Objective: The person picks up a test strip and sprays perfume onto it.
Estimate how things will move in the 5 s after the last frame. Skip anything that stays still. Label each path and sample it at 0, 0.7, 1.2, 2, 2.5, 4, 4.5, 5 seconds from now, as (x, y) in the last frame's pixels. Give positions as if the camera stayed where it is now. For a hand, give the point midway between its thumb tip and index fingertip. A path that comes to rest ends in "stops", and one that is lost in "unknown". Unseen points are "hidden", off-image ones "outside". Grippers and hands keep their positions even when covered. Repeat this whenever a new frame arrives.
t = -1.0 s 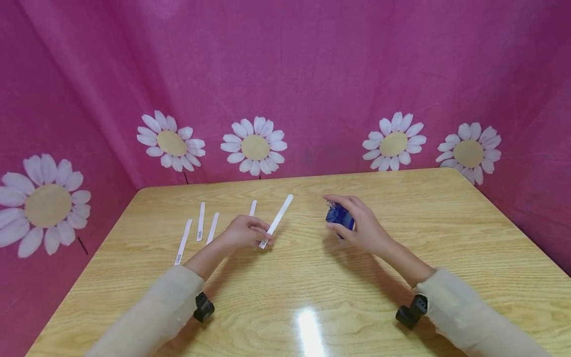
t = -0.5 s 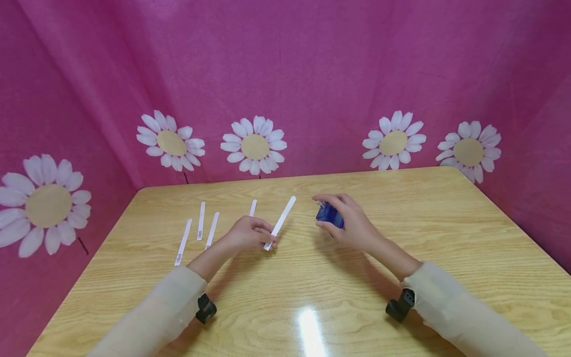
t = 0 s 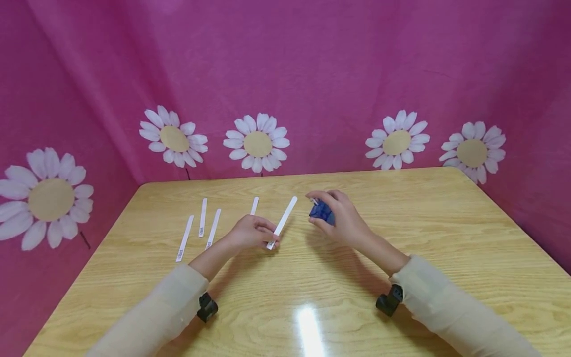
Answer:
white paper test strip: (283, 222) (283, 222) (263, 221) (235, 216) (231, 214) (232, 210) stops
white paper test strip: (253, 211) (253, 211) (253, 211) (253, 211) (253, 211) (263, 219) (269, 223) (270, 223)
blue glass perfume bottle: (322, 214) (325, 216) (335, 215) (342, 217) (342, 217) (346, 220) stops
left hand: (281, 232) (280, 232) (263, 231) (240, 224) (236, 219) (255, 229) (255, 229) (260, 229)
right hand: (311, 207) (312, 209) (323, 208) (329, 208) (329, 209) stops

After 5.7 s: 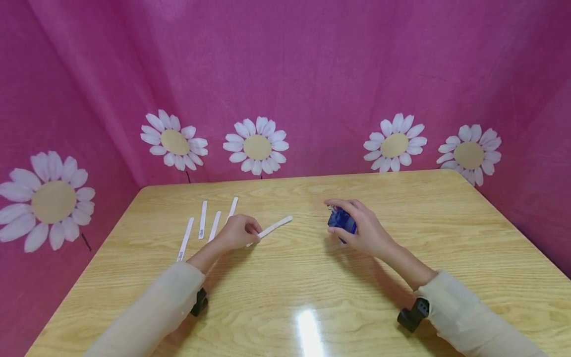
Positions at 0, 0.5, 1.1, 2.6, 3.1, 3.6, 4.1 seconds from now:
white paper test strip: (271, 228) (279, 228) (282, 225) (261, 220) (250, 220) (245, 221) (245, 220)
blue glass perfume bottle: (342, 222) (338, 222) (328, 219) (341, 217) (342, 218) (345, 216) (347, 216)
left hand: (265, 234) (273, 234) (277, 231) (261, 227) (252, 228) stops
right hand: (329, 214) (326, 212) (317, 211) (329, 209) (331, 208) (334, 206) (340, 205)

